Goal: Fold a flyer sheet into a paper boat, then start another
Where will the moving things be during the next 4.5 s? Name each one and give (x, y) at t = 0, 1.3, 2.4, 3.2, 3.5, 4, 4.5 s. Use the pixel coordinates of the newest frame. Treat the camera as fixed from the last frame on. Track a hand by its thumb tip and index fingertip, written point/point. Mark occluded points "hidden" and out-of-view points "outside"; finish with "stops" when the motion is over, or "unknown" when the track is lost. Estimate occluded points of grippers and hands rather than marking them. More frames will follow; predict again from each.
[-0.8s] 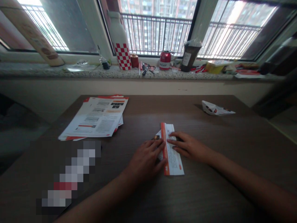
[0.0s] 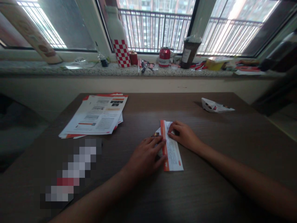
partly folded white and orange flyer: (169, 146) (170, 146) (169, 146) (168, 145) (166, 140) stops
left hand: (166, 157)/(166, 141) (166, 157)/(166, 141) (166, 157)/(166, 141) (165, 156)/(166, 140) (164, 151)/(163, 136) stops
right hand: (169, 134)/(170, 134) (167, 123)/(168, 123) (170, 148)/(171, 148) (173, 168)/(173, 166) (169, 139)/(170, 139) (167, 136)/(167, 136) (170, 151)/(170, 150)

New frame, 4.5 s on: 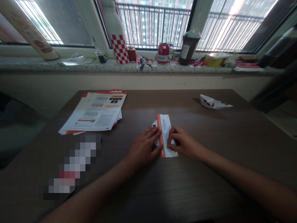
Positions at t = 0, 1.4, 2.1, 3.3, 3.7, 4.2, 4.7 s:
left hand: (162, 146)/(163, 132) (159, 153)/(163, 138) (153, 152)/(160, 139) (147, 134)/(148, 119) (160, 155)/(168, 145) (156, 145)/(160, 135) (160, 153)/(161, 136)
right hand: (168, 146)/(168, 145) (173, 147)/(166, 134) (176, 139)/(170, 137) (178, 130)/(177, 127) (177, 131)/(173, 123) (172, 148)/(167, 141) (172, 149)/(165, 138)

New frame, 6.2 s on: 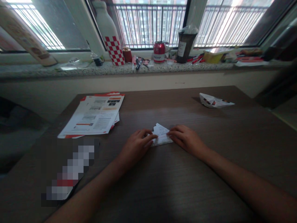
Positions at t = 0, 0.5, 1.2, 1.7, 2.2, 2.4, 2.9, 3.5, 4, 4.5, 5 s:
partly folded white and orange flyer: (161, 136) (161, 135) (161, 143) (163, 143) (165, 145) (165, 146) (165, 146) (166, 146) (166, 146) (165, 146) (159, 138)
left hand: (151, 142)/(157, 137) (153, 148)/(160, 141) (152, 143)/(154, 144) (157, 150)/(160, 143) (163, 163)/(168, 146) (165, 162)/(168, 147) (166, 162)/(168, 144) (166, 162)/(166, 144) (166, 161)/(166, 144) (166, 158)/(166, 144) (159, 148)/(159, 137)
right hand: (171, 138)/(167, 136) (170, 139)/(167, 135) (170, 150)/(163, 142) (171, 150)/(164, 143) (169, 144)/(163, 134) (168, 142)/(162, 135) (166, 144)/(162, 130) (167, 147)/(162, 130) (167, 148)/(162, 130) (167, 148)/(162, 130) (164, 151)/(160, 130)

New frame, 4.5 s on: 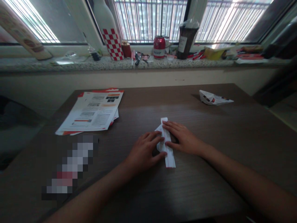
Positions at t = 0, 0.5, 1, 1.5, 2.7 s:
partly folded white and orange flyer: (165, 142) (158, 134) stops
left hand: (165, 154)/(166, 140) (159, 144)/(158, 133) (161, 144)/(160, 128) stops

